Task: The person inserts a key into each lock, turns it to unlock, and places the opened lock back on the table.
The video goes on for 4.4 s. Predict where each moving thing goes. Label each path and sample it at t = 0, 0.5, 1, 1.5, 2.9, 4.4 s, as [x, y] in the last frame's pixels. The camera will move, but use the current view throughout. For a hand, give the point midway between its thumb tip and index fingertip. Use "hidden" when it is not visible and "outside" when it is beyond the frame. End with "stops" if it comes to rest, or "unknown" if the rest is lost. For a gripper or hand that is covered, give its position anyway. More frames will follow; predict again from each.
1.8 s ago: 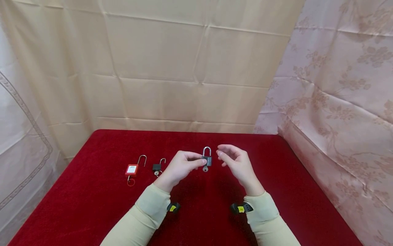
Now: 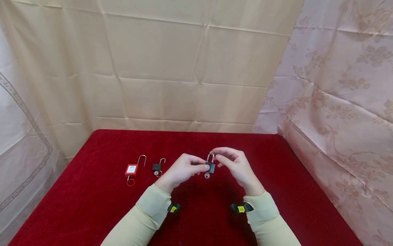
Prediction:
dark gray padlock with key: [210, 167] [211, 170] [212, 173] [213, 174] [203, 160] [210, 170]
left hand: [209, 167] [211, 169] [213, 172] [213, 174] [202, 160] [209, 169]
right hand: [215, 154] [214, 156] [213, 158] [212, 160] [221, 150] [221, 163]

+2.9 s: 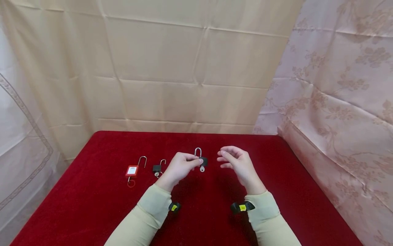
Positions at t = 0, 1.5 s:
dark gray padlock with key: [203, 161] [210, 171]
left hand: [202, 161] [210, 170]
right hand: [221, 151] [221, 164]

